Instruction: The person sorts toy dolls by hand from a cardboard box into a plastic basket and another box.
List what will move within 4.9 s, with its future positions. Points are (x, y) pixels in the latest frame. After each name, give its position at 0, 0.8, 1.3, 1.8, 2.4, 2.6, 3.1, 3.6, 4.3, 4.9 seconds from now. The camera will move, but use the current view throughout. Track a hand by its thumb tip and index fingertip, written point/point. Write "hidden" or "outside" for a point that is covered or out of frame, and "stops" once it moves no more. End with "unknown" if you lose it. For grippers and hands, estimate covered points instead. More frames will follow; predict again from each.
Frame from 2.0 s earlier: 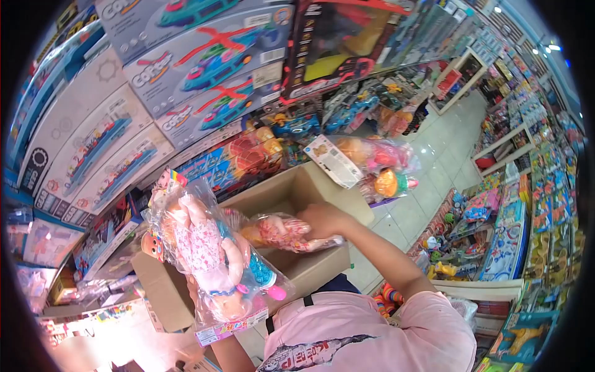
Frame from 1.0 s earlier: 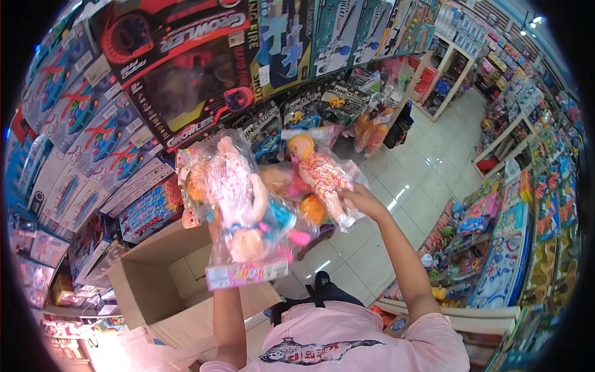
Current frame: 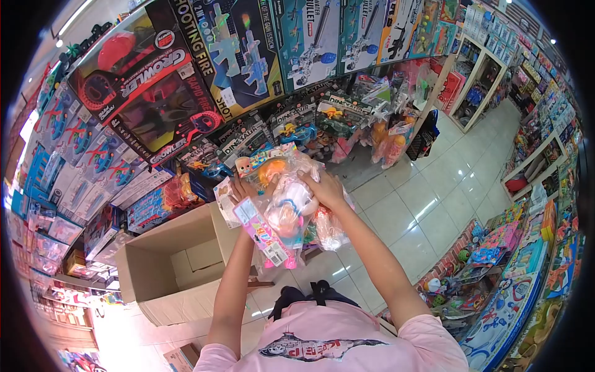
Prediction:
bagged doll in orange floral outfit: (324, 219) (324, 219) (324, 219) (324, 219) (332, 229) (331, 228) (365, 216) (440, 217) (452, 225) (446, 230)
bunch of bagged dolls in pink and teal dresses: (282, 203) (288, 206) (288, 206) (293, 206) (294, 208) (294, 207) (334, 190) (438, 178) (468, 180) (458, 196)
purple plastic basket of bagged dolls: (302, 216) (302, 216) (302, 216) (302, 216) (309, 193) (312, 187) (363, 179) (453, 184) (456, 191) (440, 211)
left hand: (273, 185)/(251, 176) (277, 189)/(245, 183) (259, 226)/(249, 217) (257, 266)/(263, 267) (250, 247)/(252, 245) (256, 240)/(258, 238) (281, 233)/(278, 228) (371, 198)/(370, 192) (419, 183)/(420, 180) (417, 202)/(414, 200)
right hand: (299, 178)/(318, 171) (312, 188)/(319, 181) (328, 177)/(335, 179) (353, 187)/(355, 192) (346, 190)/(336, 199) (347, 189)/(336, 197) (377, 184)/(367, 189) (458, 196)/(447, 197) (467, 221)/(457, 225) (453, 227)/(447, 229)

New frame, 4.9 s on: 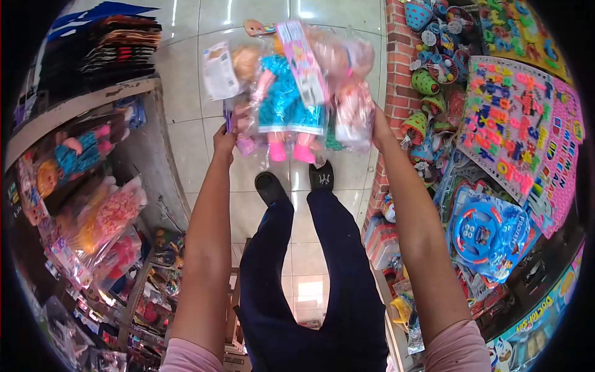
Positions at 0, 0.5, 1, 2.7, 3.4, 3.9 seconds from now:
bagged doll in orange floral outfit: (353, 107) (340, 37) (340, 37) hidden hidden hidden
bunch of bagged dolls in pink and teal dresses: (297, 86) (318, 17) (318, 17) hidden hidden hidden
purple plastic basket of bagged dolls: (296, 112) (292, 123) (287, 118) stops
left hand: (239, 129)/(233, 122) (237, 159)/(236, 150) (255, 232)/(260, 228) (352, 338)/(354, 333) (312, 358)/(312, 354) outside
right hand: (367, 99)/(353, 100) (355, 138)/(367, 131) (364, 209)/(371, 198) (304, 328)/(307, 315) (242, 357)/(241, 354) outside

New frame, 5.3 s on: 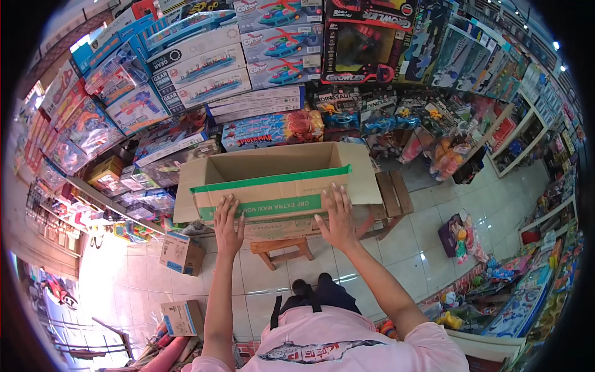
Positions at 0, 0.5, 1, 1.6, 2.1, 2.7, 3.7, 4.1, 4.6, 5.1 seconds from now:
cardboard box with green tape: (279, 189) (276, 190) (271, 193) (266, 191) (267, 189) (277, 191) (285, 189) (285, 189) (285, 189) (292, 182)
left hand: (241, 217)/(236, 202) (235, 221)/(234, 207) (223, 228)/(228, 217) (186, 229)/(185, 218) (192, 216)/(198, 203) (200, 213)/(204, 206) (205, 278)/(201, 277) (248, 269)/(245, 271) (321, 238)/(327, 235) (361, 195)/(365, 177)
right hand: (320, 216)/(328, 191) (318, 212)/(321, 195) (305, 215)/(309, 203) (204, 224)/(207, 208) (188, 212)/(193, 194) (203, 216)/(218, 209) (277, 337)/(285, 341) (295, 350)/(295, 353) (342, 258)/(342, 255) (384, 196)/(373, 189)

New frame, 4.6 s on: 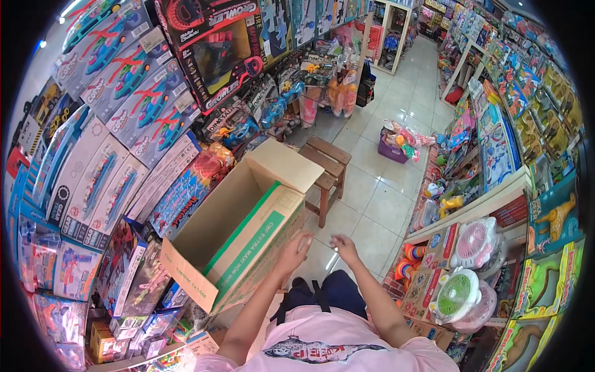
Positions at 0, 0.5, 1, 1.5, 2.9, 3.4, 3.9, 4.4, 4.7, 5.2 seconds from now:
cardboard box with green tape: (239, 228) (243, 219) (232, 231) (235, 237) (265, 264) (269, 264) (266, 265) (274, 277) (274, 275) (273, 272)
left hand: (309, 242)/(311, 236) (310, 183)/(302, 166) (283, 212)/(273, 195) (272, 236)/(269, 223) (212, 308)/(192, 291) (186, 275)/(176, 274) (178, 284)/(176, 279) (189, 298)/(185, 292) (196, 296)/(183, 286) (205, 311)/(202, 307)
right hand: (335, 239)/(332, 237) (328, 168)/(313, 169) (283, 193)/(284, 175) (283, 203)/(286, 187) (304, 223)/(315, 212) (287, 193)/(294, 191) (299, 190)/(297, 195) (312, 211)/(308, 208) (311, 214)/(305, 202) (307, 211)/(306, 212)

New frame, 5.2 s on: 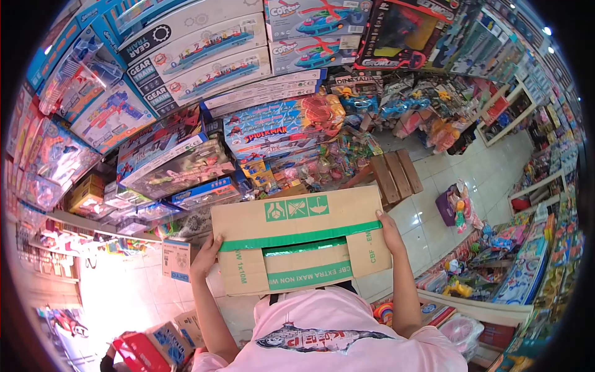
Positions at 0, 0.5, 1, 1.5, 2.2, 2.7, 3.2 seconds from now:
cardboard box with green tape: (301, 240) (308, 228) (304, 224) (219, 250) (153, 291) (144, 279) (144, 271)
left hand: (223, 237)/(219, 230) (222, 248)/(226, 246) (215, 239)/(218, 238) (155, 268)/(161, 264) (140, 326)/(142, 324) (142, 321)/(144, 322) (145, 309)/(147, 311)
right hand: (378, 213)/(372, 212) (373, 180)/(374, 193) (376, 182)/(370, 194) (291, 194)/(297, 197) (155, 236)/(165, 229) (138, 228)/(146, 225) (138, 228)/(142, 225)

